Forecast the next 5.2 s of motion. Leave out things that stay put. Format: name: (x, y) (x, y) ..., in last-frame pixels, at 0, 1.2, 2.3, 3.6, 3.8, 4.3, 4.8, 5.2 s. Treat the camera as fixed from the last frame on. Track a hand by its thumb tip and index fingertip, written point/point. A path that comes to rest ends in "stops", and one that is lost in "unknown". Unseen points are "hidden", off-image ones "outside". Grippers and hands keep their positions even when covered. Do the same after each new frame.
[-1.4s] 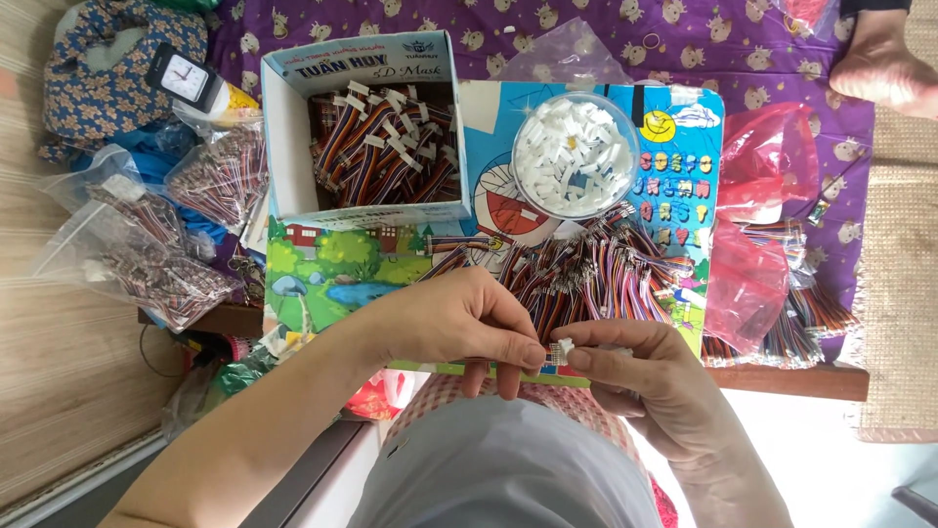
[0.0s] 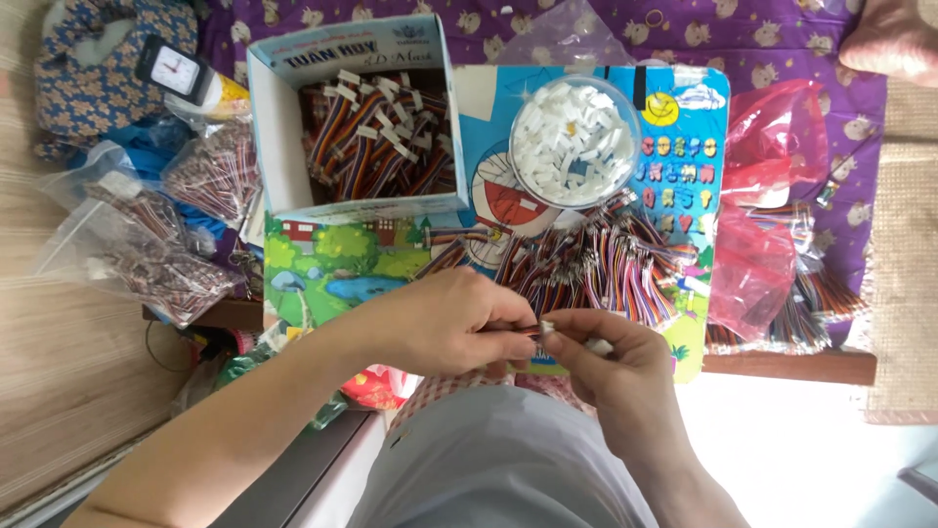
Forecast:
multicolored ribbon cable: (516, 329) (379, 114) hidden hidden hidden hidden hidden hidden
multicolored ribbon cable: hidden hidden (529, 283) (526, 354) (516, 343) (510, 316) (521, 306) (517, 322)
small white connector housing: hidden hidden hidden hidden hidden hidden (573, 286) (560, 323)
handful of white connector housings: (598, 346) (626, 329) (592, 353) hidden hidden (597, 321) (591, 332) hidden
left hand: (531, 351)/(510, 366) (401, 147)/(392, 99) (508, 243)/(514, 236) (561, 341)/(577, 352) (558, 325)/(567, 331) (544, 298)/(554, 315) (542, 319)/(540, 343) (547, 340)/(545, 360)
right hand: (548, 339)/(548, 327) (621, 277)/(587, 278) (553, 318)/(563, 327) (568, 302)/(547, 298) (571, 293)/(538, 289) (612, 289)/(568, 255) (582, 287)/(555, 275) (560, 324)/(546, 320)

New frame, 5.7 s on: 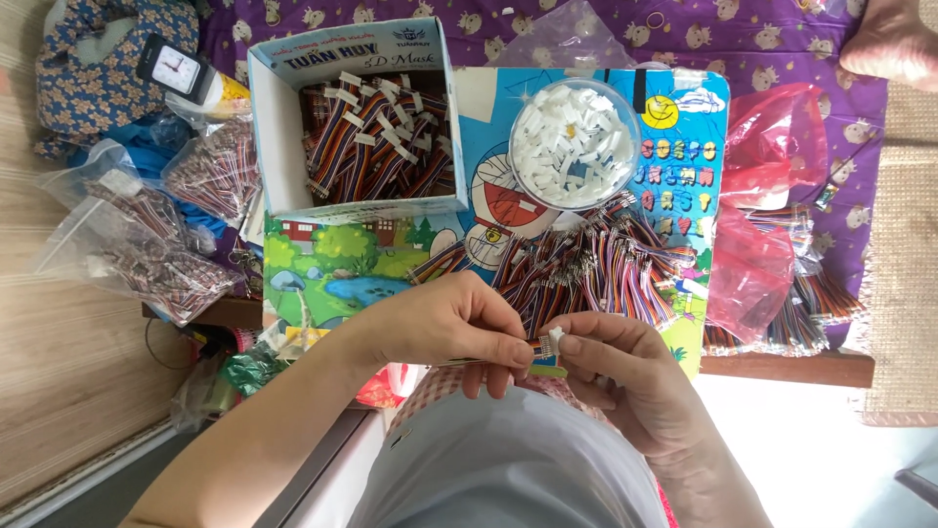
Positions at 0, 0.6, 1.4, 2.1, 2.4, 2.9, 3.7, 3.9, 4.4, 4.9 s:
multicolored ribbon cable: (491, 358) (484, 356) (477, 349) (503, 347) (514, 339) (515, 323) (447, 210) hidden hidden hidden
multicolored ribbon cable: (460, 315) (460, 315) (460, 315) (460, 315) (460, 315) (460, 315) (460, 315) (460, 315) (470, 321) (504, 317)
left hand: (533, 360)/(515, 379) (532, 357)/(512, 376) (537, 354)/(516, 375) (531, 359)/(518, 371) (530, 351)/(512, 364) (523, 333)/(502, 357) (457, 239)/(475, 227) (429, 239)/(438, 217) (467, 318)/(463, 330) (516, 299)/(532, 307)
right hand: (564, 344)/(548, 336) (560, 351)/(544, 332) (565, 344)/(552, 329) (563, 352)/(552, 332) (545, 347)/(547, 332) (543, 334)/(544, 326) (541, 291)/(537, 286) (624, 282)/(601, 284) (510, 337)/(496, 340) (512, 359)/(508, 379)

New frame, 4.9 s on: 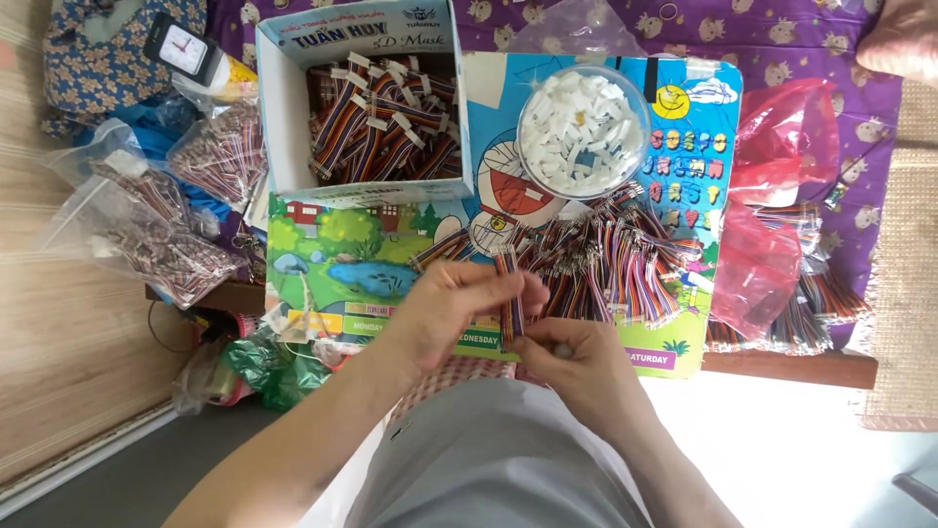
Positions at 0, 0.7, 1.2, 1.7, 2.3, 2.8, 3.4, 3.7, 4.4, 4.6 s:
multicolored ribbon cable: (511, 298) (526, 302) (517, 320) (501, 313) (506, 350) (486, 347) (493, 337) (513, 340) (524, 321) (520, 317)
small white connector housing: hidden hidden hidden (557, 299) (562, 340) (570, 337) (568, 336) (563, 338) (549, 324) (554, 323)
handful of white connector housings: hidden (605, 329) (590, 340) (600, 365) hidden hidden (617, 337) (613, 340) (596, 343) (605, 342)
left hand: (524, 282)/(540, 291) (554, 309)/(559, 325) (550, 341)/(558, 352) (536, 331)/(543, 339) (538, 354)/(529, 370) (548, 348)/(531, 368) (548, 343)/(537, 356) (545, 352)/(535, 359) (536, 330)/(511, 346) (534, 331)/(513, 349)
right hand: (517, 345)/(513, 364) (589, 282)/(554, 258) (580, 283)/(565, 296) (562, 317)/(547, 291) (569, 350)/(555, 339) (576, 351)/(559, 326) (577, 347)/(561, 323) (571, 350)/(560, 329) (547, 337)/(542, 324) (554, 334)/(551, 321)

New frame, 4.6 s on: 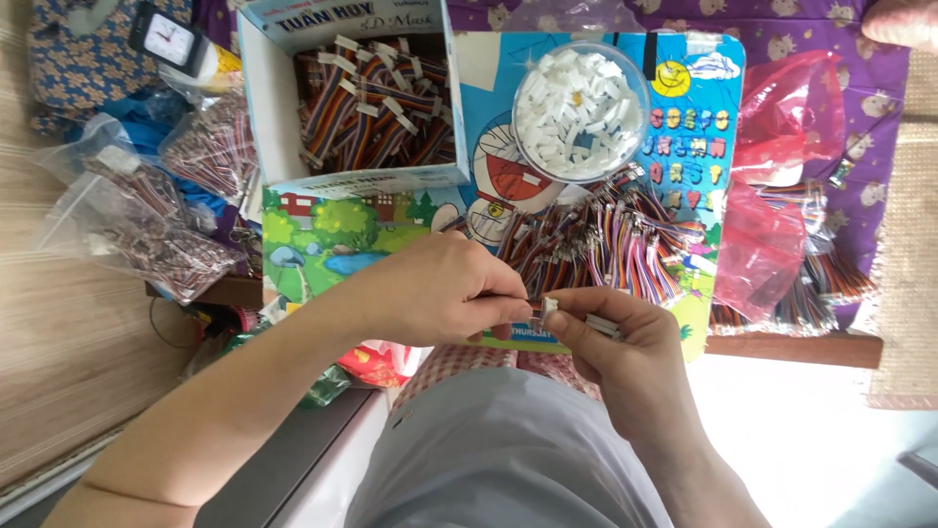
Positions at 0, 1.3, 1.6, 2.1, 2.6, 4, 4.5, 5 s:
multicolored ribbon cable: (510, 302) (372, 94) stops
multicolored ribbon cable: hidden (445, 228) (437, 234) (523, 249) (520, 294) (499, 304) (498, 323) (501, 330)
small white connector housing: hidden hidden hidden hidden hidden (538, 295) (545, 322) (547, 323)
left hand: (528, 316)/(507, 335) (448, 248)/(441, 246) (438, 247)/(423, 248) (539, 279)/(546, 265) (546, 264)/(562, 270) (530, 320)/(535, 336) (529, 342)/(529, 355) (528, 335)/(515, 350)
right hand: (550, 318)/(547, 305) (590, 261)/(573, 255) (560, 271)/(543, 269) (529, 289)/(516, 287) (572, 267)/(552, 288) (556, 303)/(540, 292) (553, 306)/(540, 315) (556, 332)/(544, 314)

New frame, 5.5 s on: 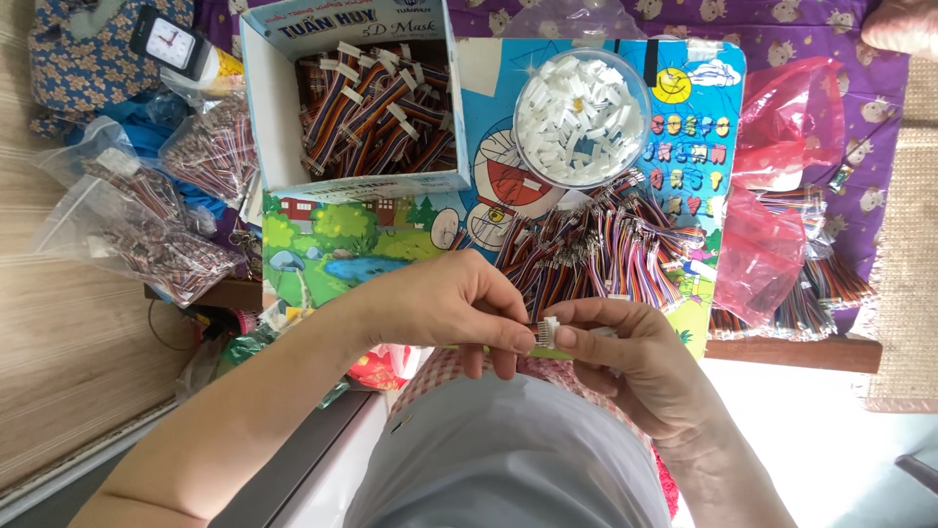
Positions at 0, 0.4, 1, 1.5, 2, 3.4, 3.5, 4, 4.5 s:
multicolored ribbon cable: (498, 339) (506, 338) (517, 323) (517, 310) (513, 310) (335, 87) stops
bunch of multicolored ribbon cables: hidden hidden hidden hidden (548, 259) (543, 259) (546, 265) (519, 263) (501, 241)
small white connector housing: (550, 331) (548, 338) (550, 322) (555, 312) (551, 317) hidden hidden hidden hidden
left hand: (533, 345)/(520, 360) (529, 348)/(524, 358) (542, 338)/(529, 352) (547, 328)/(534, 356) (530, 319)/(490, 335) (604, 328)/(547, 303) (568, 316)/(532, 305) (511, 292)/(489, 286) (476, 270)/(464, 263)
right hand: (559, 340)/(550, 324) (555, 345)/(548, 330) (549, 334)/(548, 323) (556, 320)/(556, 310) (550, 325)/(551, 318) (604, 318)/(618, 314) (607, 309)/(609, 314) (607, 305)/(607, 308) (603, 300)/(604, 303)

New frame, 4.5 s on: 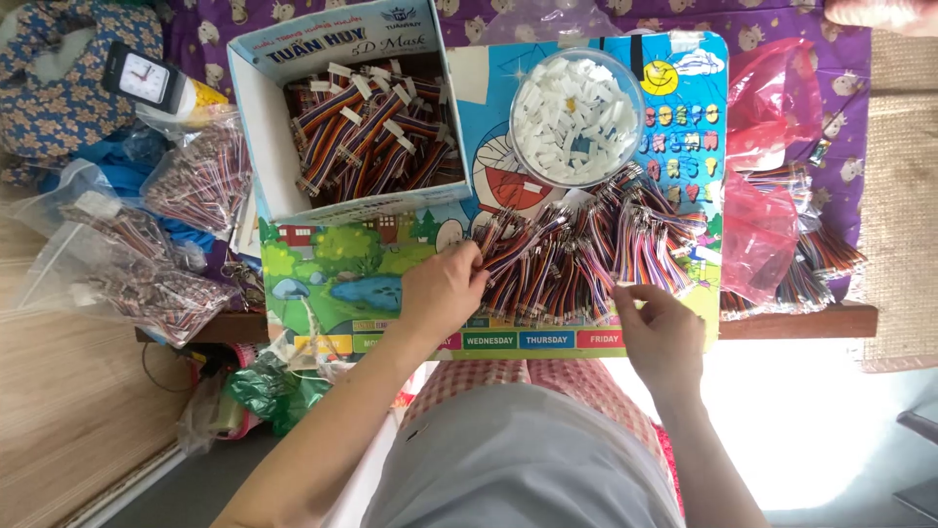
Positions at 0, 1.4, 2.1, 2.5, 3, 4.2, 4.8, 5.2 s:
bunch of multicolored ribbon cables: (513, 246) (489, 281) stops
multicolored ribbon cable: hidden (565, 323) (547, 372) (537, 369) (546, 397) (565, 418) (539, 433) (555, 410)
small white connector housing: hidden hidden hidden (583, 350) (578, 368) (595, 392) stops
handful of white connector housings: hidden hidden (632, 393) (626, 390) (633, 406) hidden (658, 435) (642, 393)
left hand: (489, 278)/(476, 272) (592, 313)/(606, 308) (571, 375)/(578, 375) (564, 374)/(575, 371) (578, 414)/(587, 413) (592, 436)/(580, 450) (592, 439)/(580, 448) (587, 429)/(575, 441)
right hand: (621, 295)/(621, 297) (585, 369)/(567, 362) (601, 325)/(564, 311) (599, 326)/(577, 328) (584, 372)/(573, 342) (613, 399)/(591, 380) (611, 404)/(594, 386) (606, 403)/(595, 380)

